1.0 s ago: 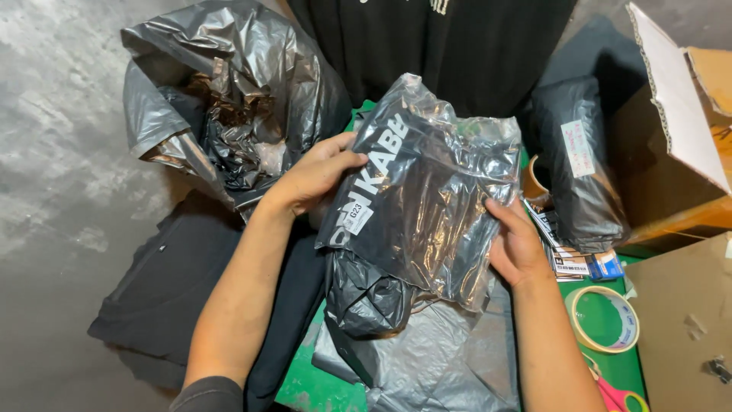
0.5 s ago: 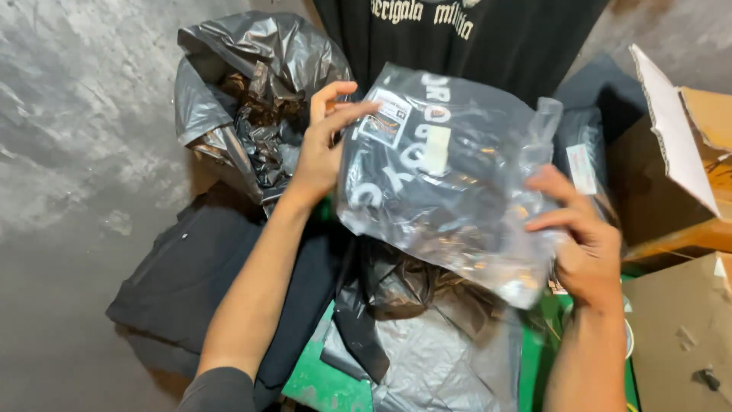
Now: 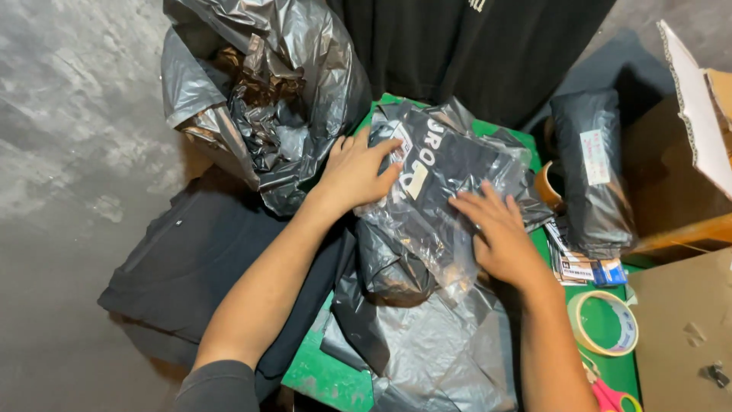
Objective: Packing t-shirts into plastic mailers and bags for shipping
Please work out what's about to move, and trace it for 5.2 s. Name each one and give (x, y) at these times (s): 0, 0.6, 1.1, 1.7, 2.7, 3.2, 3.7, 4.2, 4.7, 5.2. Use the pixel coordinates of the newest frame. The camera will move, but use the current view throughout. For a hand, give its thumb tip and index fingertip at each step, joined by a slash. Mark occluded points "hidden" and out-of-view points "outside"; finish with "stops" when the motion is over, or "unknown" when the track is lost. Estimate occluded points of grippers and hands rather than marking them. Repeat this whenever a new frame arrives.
clear plastic garment bag: (440, 195) (448, 191) (464, 227) (465, 234) (456, 222) (460, 242) (476, 242) (474, 229) (470, 225) (468, 227)
folded black t-shirt with white UROBOYO lettering: (444, 172) (454, 166) (465, 198) (465, 202) (462, 199) (477, 275) (461, 335) (450, 342) stops
small printed tag card: (395, 142) (426, 117) (444, 158) (444, 158) (444, 158) (457, 226) (465, 285) (452, 264) (559, 224) (553, 218)
left hand: (397, 169)/(400, 146) (396, 131)/(423, 125) (457, 294)/(462, 253) (461, 284)/(458, 269) (455, 273)/(459, 232) (454, 238)/(460, 218) (484, 222)/(481, 191) (464, 241)/(458, 211) (462, 238)/(452, 211) (460, 239)/(449, 213)
right hand: (484, 242)/(453, 205) (496, 281)/(493, 266) (479, 333)/(498, 301) (488, 321)/(492, 283) (449, 272)/(447, 249) (482, 356)/(462, 323) outside/(429, 385) (456, 286)/(456, 254) (566, 244)/(560, 215) (564, 225)/(566, 222)

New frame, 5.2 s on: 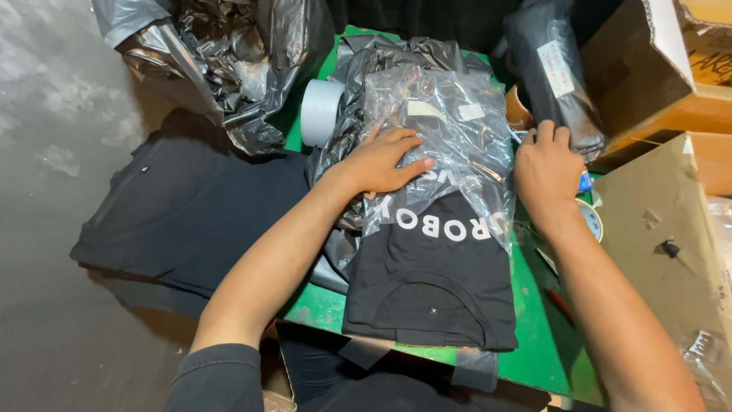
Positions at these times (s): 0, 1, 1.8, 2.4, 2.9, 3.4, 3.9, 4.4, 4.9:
clear plastic garment bag: (438, 147) (439, 158) (420, 168) (420, 168) (420, 168) (420, 168) (438, 159) (425, 180) (436, 218)
folded black t-shirt with white UROBOYO lettering: (432, 261) (432, 261) (438, 287) (345, 280) (215, 235) (222, 224) (208, 221) stops
small printed tag card: (522, 136) (527, 160) stops
left hand: (432, 163)/(421, 142) (414, 158)/(403, 159) (376, 294)/(350, 292) (219, 248)/(233, 232) (176, 122)/(180, 101) (202, 134)/(192, 114) (412, 218)/(393, 158) (342, 255)/(362, 217) (358, 196)/(334, 158)
right hand: (532, 143)/(534, 140) (452, 258)/(441, 260) (436, 235)/(451, 215) (422, 311)/(387, 216) (236, 269)/(243, 253) (250, 250)/(264, 249) (458, 220)/(485, 162) (518, 262)/(497, 228) (528, 232)/(522, 231)

